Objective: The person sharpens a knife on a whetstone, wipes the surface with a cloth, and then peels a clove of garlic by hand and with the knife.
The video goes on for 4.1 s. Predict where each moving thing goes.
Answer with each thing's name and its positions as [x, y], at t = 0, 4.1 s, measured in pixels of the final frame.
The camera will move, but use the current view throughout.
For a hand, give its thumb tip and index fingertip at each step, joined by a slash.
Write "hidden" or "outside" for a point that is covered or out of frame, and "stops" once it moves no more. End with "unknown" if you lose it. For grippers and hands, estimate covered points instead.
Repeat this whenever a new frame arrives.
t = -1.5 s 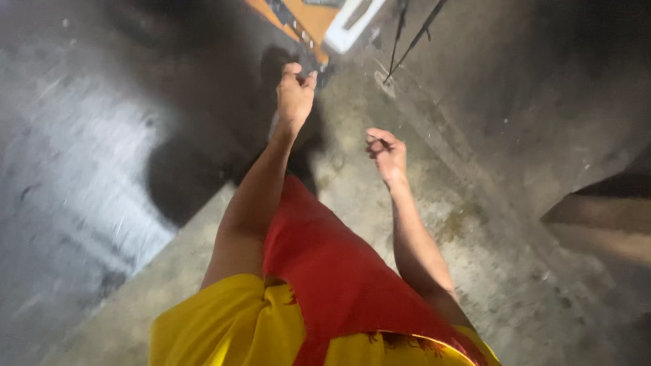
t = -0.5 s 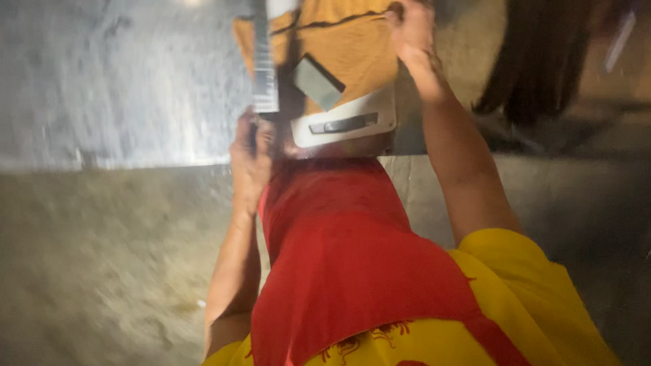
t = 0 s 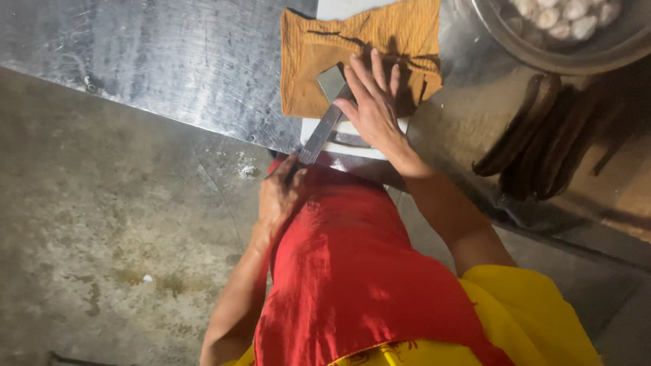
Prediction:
long knife with wooden handle: [322, 132] [310, 102]
left hand: [303, 170]/[294, 152] [294, 138]/[287, 122]

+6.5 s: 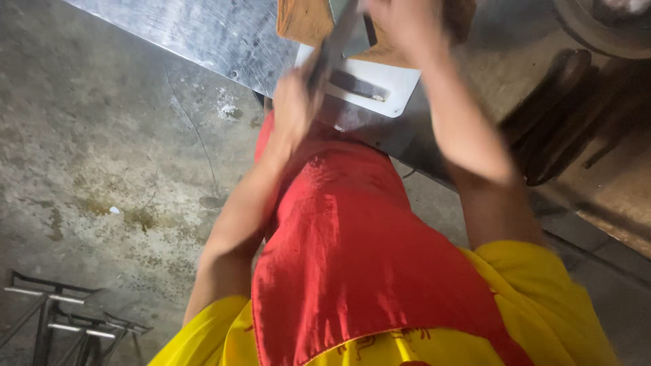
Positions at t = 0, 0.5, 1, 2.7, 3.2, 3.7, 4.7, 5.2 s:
long knife with wooden handle: [339, 37] [347, 32] outside [367, 42] [364, 25] [365, 31] [364, 39] [361, 19]
left hand: [324, 69]/[318, 49] [332, 65]/[325, 38] [337, 10]/outside unknown

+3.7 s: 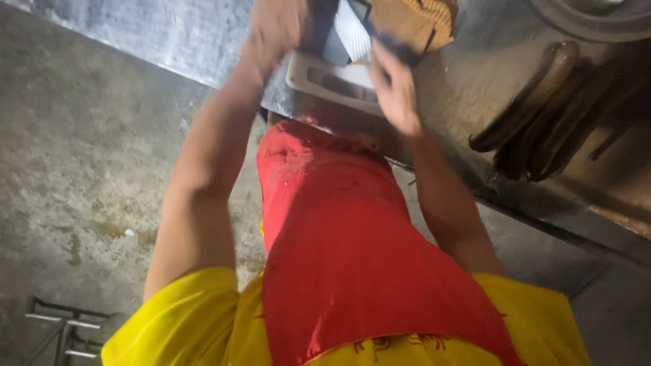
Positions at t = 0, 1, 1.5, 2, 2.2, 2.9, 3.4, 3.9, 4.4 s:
long knife with wooden handle: [353, 34] [349, 41] [350, 22] [344, 9] [350, 42] [358, 50] [344, 14] outside [144, 12]
grey rectangular whetstone: [339, 41] [339, 41] [339, 41] [339, 41] [339, 41] [339, 41] [339, 41] [339, 41] [366, 6]
left hand: [301, 34]/[301, 27] [304, 38]/[312, 20] [297, 27]/[298, 23] [296, 16]/outside [308, 57]/[325, 20] [313, 68]/[334, 37] [335, 74]/[324, 58] outside/[180, 0] [357, 28]/outside
right hand: [373, 68]/[378, 40] [371, 76]/[377, 52] [365, 63]/[373, 35] [361, 47]/[368, 18] [379, 94]/[380, 68] [378, 105]/[384, 80] [346, 71]/[352, 39] [367, 56]/[387, 18] [396, 48]/[397, 36]

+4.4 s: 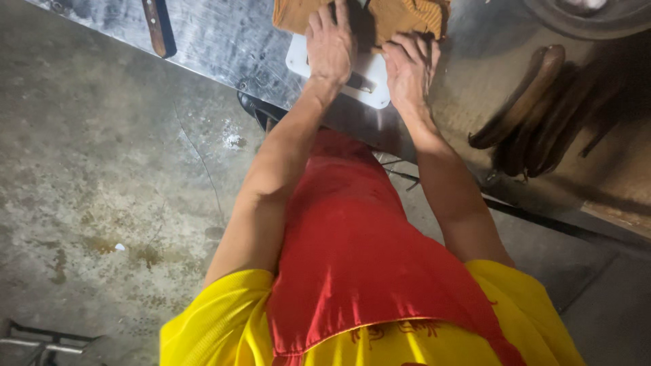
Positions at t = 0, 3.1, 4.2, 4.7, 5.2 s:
grey rectangular whetstone: [351, 14] [207, 26] stops
orange cloth: [371, 18] hidden hidden [348, 44] [344, 48]
white plastic cutting board: [358, 71] [355, 93] [409, 83] stops
right hand: [385, 57]/[386, 47] [364, 100]/[362, 87] outside [430, 66]/[435, 65] [428, 71]/[432, 74]

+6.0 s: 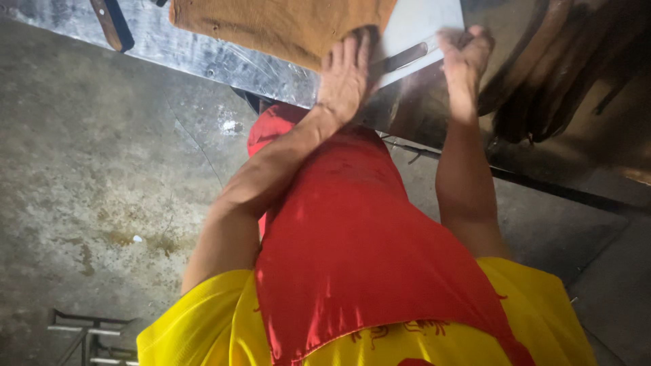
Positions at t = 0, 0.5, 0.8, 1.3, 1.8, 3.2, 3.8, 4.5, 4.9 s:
orange cloth: [290, 22] [273, 20] [264, 15] [247, 43] [365, 52] stops
white plastic cutting board: [419, 28] [403, 27] [431, 10] [440, 15] [318, 41] [320, 33] [350, 35] [380, 43] [386, 20]
left hand: [372, 81]/[363, 33] [338, 60]/[335, 12] [314, 43]/[319, 2] [339, 70]/[347, 42] [212, 43]/[203, 27] [241, 44]/[213, 27] [259, 57]/[246, 40] [300, 94]/[282, 66] [299, 64]/[289, 38]
right hand: [448, 33]/[460, 31] [439, 11]/[436, 8] outside outside outside outside [393, 64]/[414, 36] [398, 123]/[430, 82] [403, 114]/[430, 85]

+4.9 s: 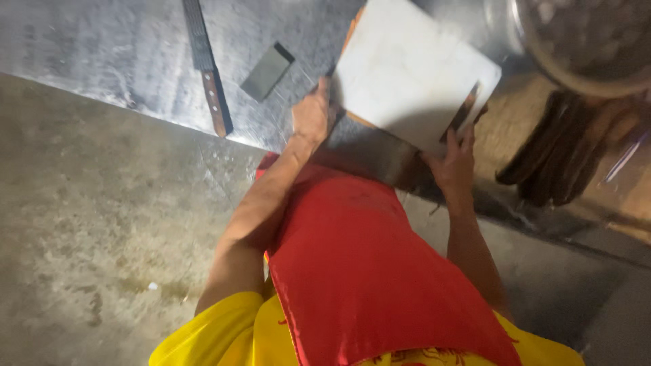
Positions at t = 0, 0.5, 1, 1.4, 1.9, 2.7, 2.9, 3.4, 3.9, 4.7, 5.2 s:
long knife with wooden handle: [203, 56] [203, 56] [203, 56] [203, 56] [203, 56] [168, 51] [214, 57] [323, 69] [338, 96] [338, 96] [342, 78]
grey rectangular whetstone: [267, 71] [267, 71] [253, 60] [309, 88] [487, 167] [521, 115] stops
white plastic cutting board: [412, 73] [394, 78] stops
garlic bulb: hidden hidden hidden [355, 83] [392, 101] [385, 88] [366, 87] [357, 93] [361, 121] [361, 121] [368, 104]
left hand: [334, 106]/[327, 84] [236, 101]/[194, 80] [259, 95]/[228, 60] [311, 108]/[297, 88] [261, 93]/[236, 75] [208, 97]/[192, 81] [280, 123]/[277, 115] [305, 130]/[296, 105] [195, 270]/[180, 229] [247, 230]/[242, 193] [324, 138]/[311, 99]
right hand: [425, 153]/[450, 129] outside outside [361, 92]/[380, 69] [448, 174]/[465, 160] [373, 98]/[387, 67] [354, 102]/[366, 70] [369, 99]/[383, 71] outside [570, 350]/outside [359, 123]/[380, 95]

